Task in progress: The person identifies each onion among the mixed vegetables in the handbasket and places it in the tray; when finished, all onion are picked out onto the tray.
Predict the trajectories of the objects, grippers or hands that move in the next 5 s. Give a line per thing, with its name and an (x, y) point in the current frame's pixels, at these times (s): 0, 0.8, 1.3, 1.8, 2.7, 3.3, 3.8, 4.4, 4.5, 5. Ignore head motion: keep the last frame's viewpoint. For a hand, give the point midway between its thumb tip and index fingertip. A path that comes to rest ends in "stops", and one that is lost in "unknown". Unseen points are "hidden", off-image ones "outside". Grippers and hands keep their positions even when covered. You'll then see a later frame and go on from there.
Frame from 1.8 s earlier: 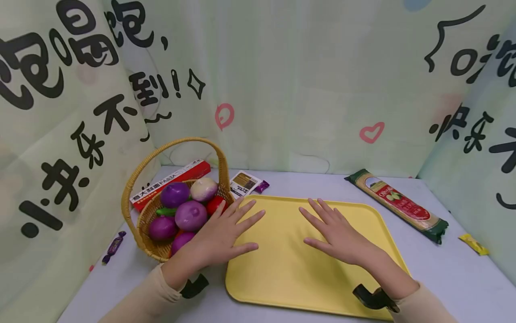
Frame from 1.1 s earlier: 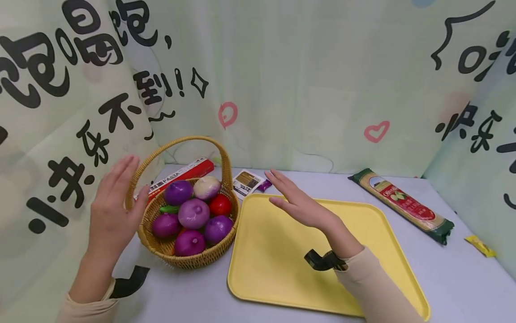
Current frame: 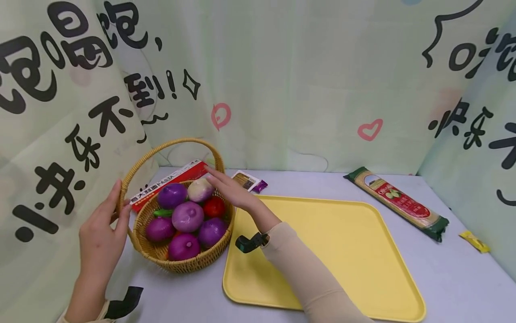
white onion with purple tinge: (201, 190) (197, 190) (196, 191) (196, 192) (202, 187) (230, 177) (253, 174) (261, 180) (261, 182) (257, 195)
right hand: (214, 171) (204, 181) (203, 187) (203, 186) (210, 183) (240, 175) (263, 172) (271, 178) (272, 179) (265, 192)

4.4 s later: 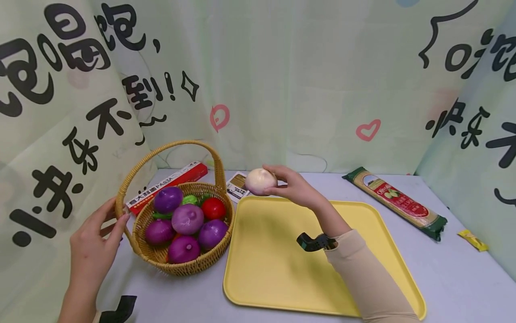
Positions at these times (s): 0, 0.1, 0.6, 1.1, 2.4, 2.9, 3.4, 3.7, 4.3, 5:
white onion with purple tinge: (260, 181) (260, 183) (256, 196) (253, 199) (254, 205) stops
right hand: (270, 179) (271, 180) (264, 193) (262, 196) (263, 201) (262, 201) (266, 196) (268, 192) (270, 183) (260, 175)

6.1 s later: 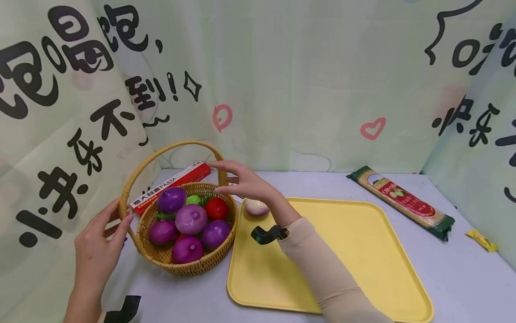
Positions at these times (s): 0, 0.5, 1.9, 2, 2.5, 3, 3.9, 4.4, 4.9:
dark purple onion: (172, 200) (172, 200) (172, 200) (172, 200) (172, 201) (172, 201) (175, 185) (183, 181) (195, 180)
right hand: (220, 178) (197, 182) (179, 195) (179, 195) (179, 196) (179, 196) (184, 180) (192, 177) (204, 176)

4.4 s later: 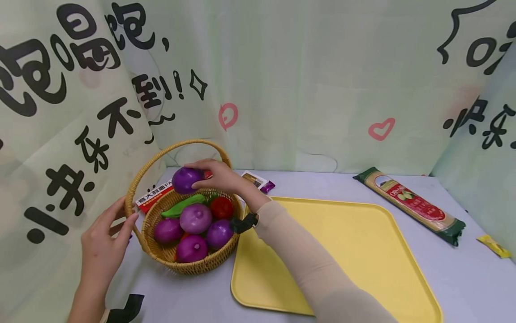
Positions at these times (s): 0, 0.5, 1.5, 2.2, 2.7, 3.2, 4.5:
dark purple onion: (188, 180) (200, 179) (218, 180) (234, 177) (242, 178) (249, 178) (265, 177)
right hand: (197, 176) (209, 176) (228, 176) (246, 174) (254, 174) (260, 175) (276, 175)

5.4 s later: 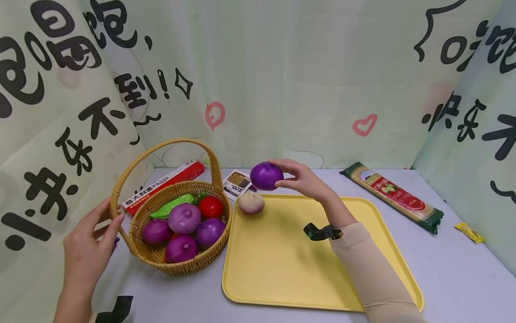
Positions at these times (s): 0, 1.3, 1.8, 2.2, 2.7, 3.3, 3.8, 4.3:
dark purple onion: (266, 176) (285, 182) (289, 187) (291, 193) (293, 198) (294, 202) stops
right hand: (278, 173) (296, 179) (300, 183) (302, 189) (303, 194) (303, 198) stops

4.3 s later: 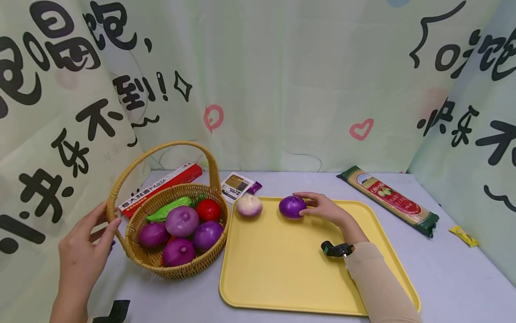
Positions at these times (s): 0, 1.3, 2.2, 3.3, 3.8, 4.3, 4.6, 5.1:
right hand: (301, 202) (302, 196) (292, 180) (228, 186) (206, 191) (191, 189) (187, 193) (182, 203)

